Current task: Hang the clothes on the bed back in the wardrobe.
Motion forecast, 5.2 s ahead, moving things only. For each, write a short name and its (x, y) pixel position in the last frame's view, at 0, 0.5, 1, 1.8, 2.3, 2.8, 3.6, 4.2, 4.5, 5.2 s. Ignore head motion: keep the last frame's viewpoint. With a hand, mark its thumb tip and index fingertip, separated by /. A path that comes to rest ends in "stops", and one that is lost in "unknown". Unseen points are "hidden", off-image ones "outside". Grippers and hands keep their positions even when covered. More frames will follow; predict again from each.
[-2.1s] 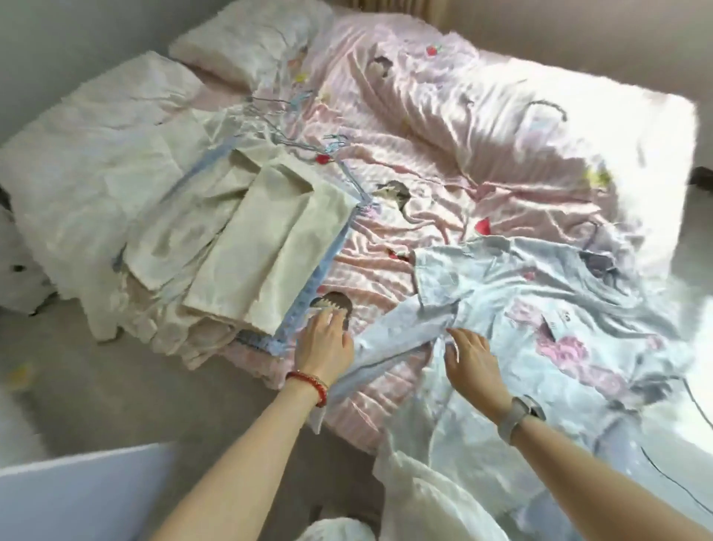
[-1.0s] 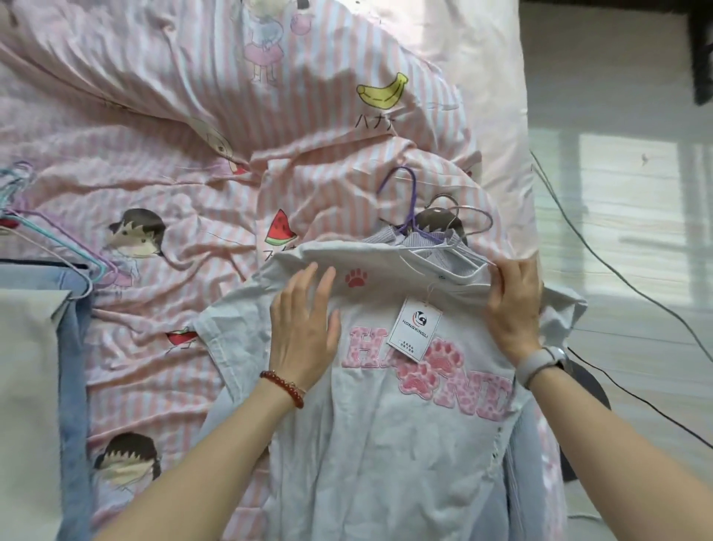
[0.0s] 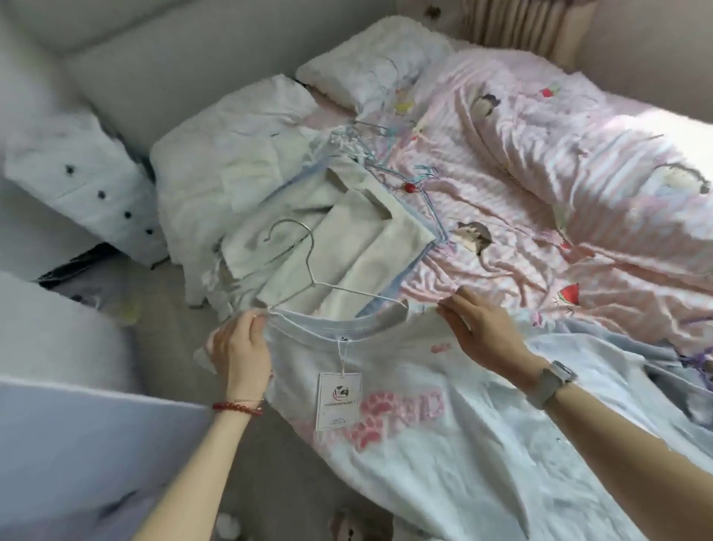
white T-shirt with pink paw print on hanger: (418, 441) (173, 522) outside outside outside outside stops
white sequined long-sleeve top on hanger: (425, 373) (425, 373) (425, 373) (425, 373) (425, 373) (425, 373) (425, 373) (545, 483) (541, 482) (542, 495)
left hand: (253, 318)/(263, 315) outside unknown
right hand: (441, 306)/(442, 309) outside outside unknown

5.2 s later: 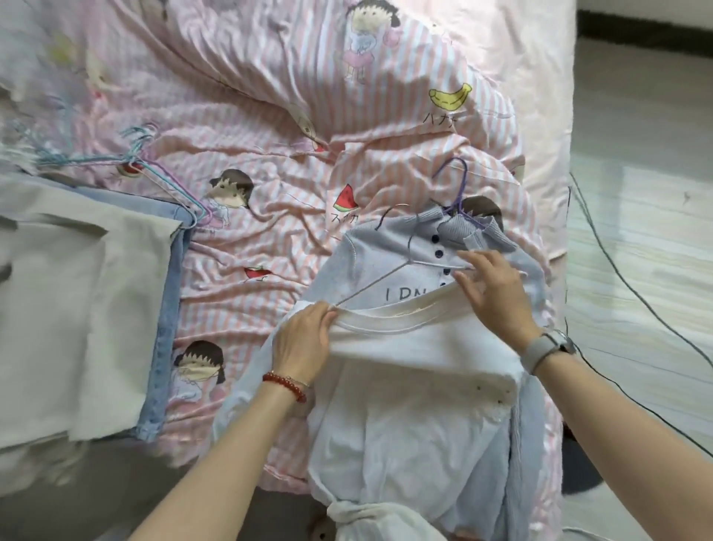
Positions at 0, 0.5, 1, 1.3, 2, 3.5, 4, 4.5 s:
white sequined long-sleeve top on hanger: (407, 402) outside outside hidden hidden hidden hidden hidden
left hand: (327, 307)/(327, 316) outside outside unknown
right hand: (456, 273)/(460, 257) (196, 370)/(197, 364) outside unknown

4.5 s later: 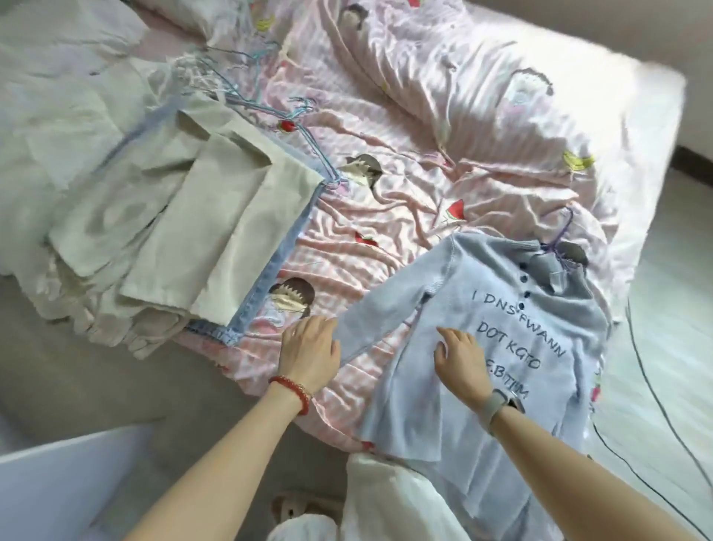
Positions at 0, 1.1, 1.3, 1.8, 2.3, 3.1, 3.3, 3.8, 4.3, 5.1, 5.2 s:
grey lettered sweater on purple hanger: (501, 357) (514, 349) (525, 343) (430, 370) outside outside hidden hidden hidden hidden hidden
left hand: (334, 335)/(337, 312) (497, 257)/(502, 228) (513, 254)/(517, 229) (329, 271)/(334, 272) outside unknown
right hand: (441, 342)/(440, 325) (592, 293)/(586, 295) (613, 283)/(608, 277) (443, 265)/(445, 255) (10, 454)/(36, 434) unknown

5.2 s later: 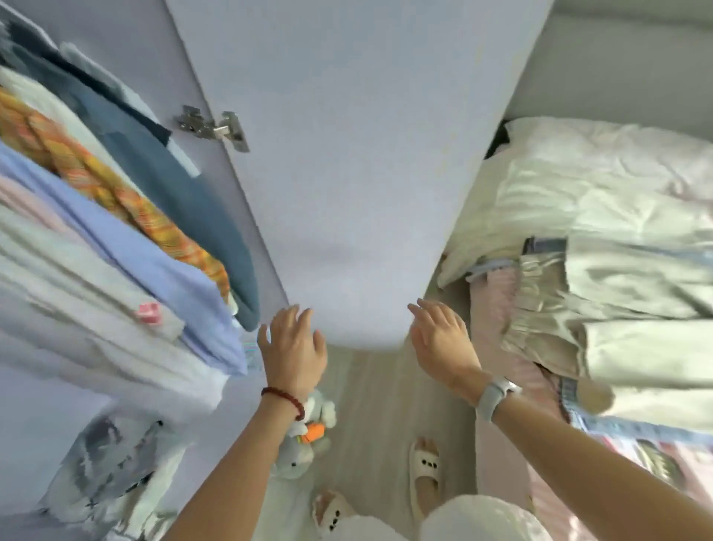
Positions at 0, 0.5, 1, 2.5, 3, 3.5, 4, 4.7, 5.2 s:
beige trousers on hanger: (624, 318) (624, 318) (603, 340) (693, 289) (508, 323) (301, 446) (20, 508) outside (207, 413)
left hand: (310, 335)/(305, 316) (634, 321)/(633, 304) (712, 380)/outside outside (526, 177)/(515, 189) outside/(26, 434) unknown
right hand: (414, 323)/(410, 300) outside outside outside (697, 155)/(678, 152) (346, 318)/(333, 316) outside outside (103, 271)/(72, 245)

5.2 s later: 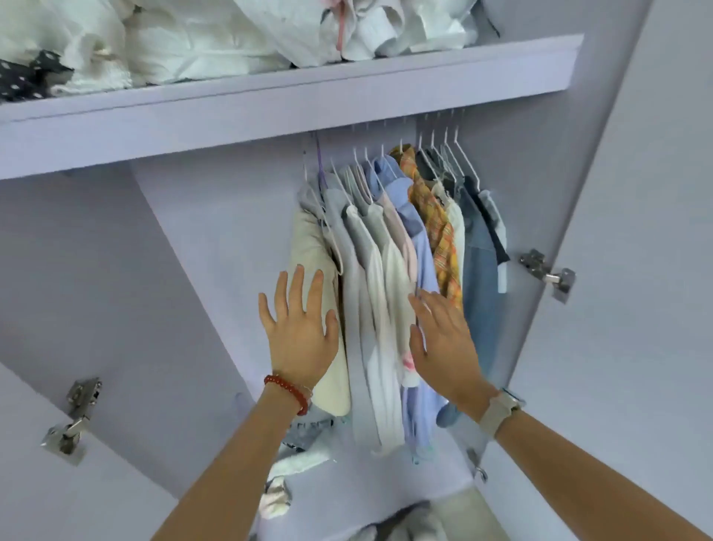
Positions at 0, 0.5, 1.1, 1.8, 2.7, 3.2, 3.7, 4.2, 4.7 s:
blue jeans on teal hanger: hidden hidden hidden hidden hidden hidden outside outside (344, 486)
left hand: (328, 311)/(318, 276) outside unknown
right hand: (418, 330)/(415, 305) outside unknown

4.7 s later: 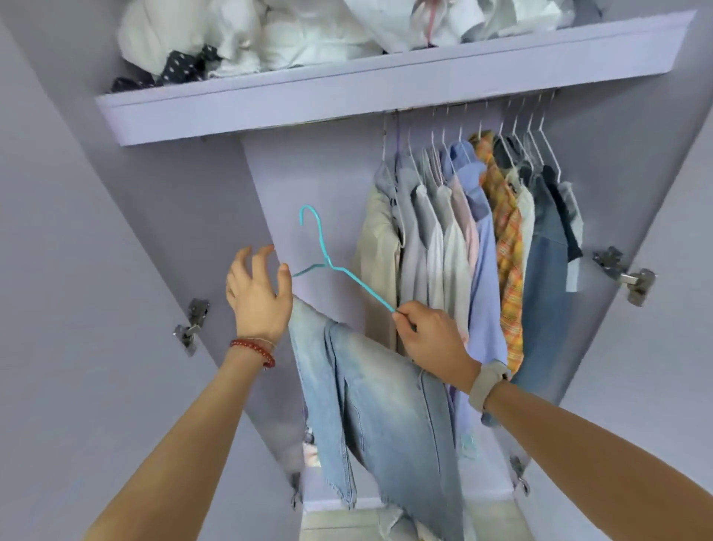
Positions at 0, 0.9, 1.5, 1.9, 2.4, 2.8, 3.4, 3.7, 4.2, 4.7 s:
blue jeans on teal hanger: (379, 413) (355, 276) (354, 235) (354, 235) hidden hidden hidden hidden hidden hidden
left hand: (281, 266)/(269, 246) (310, 160)/(297, 100) (399, 274)/(404, 248) (639, 510)/(668, 494) unknown
right hand: (396, 310)/(398, 314) (366, 207)/(365, 218) (463, 305)/(465, 284) outside unknown

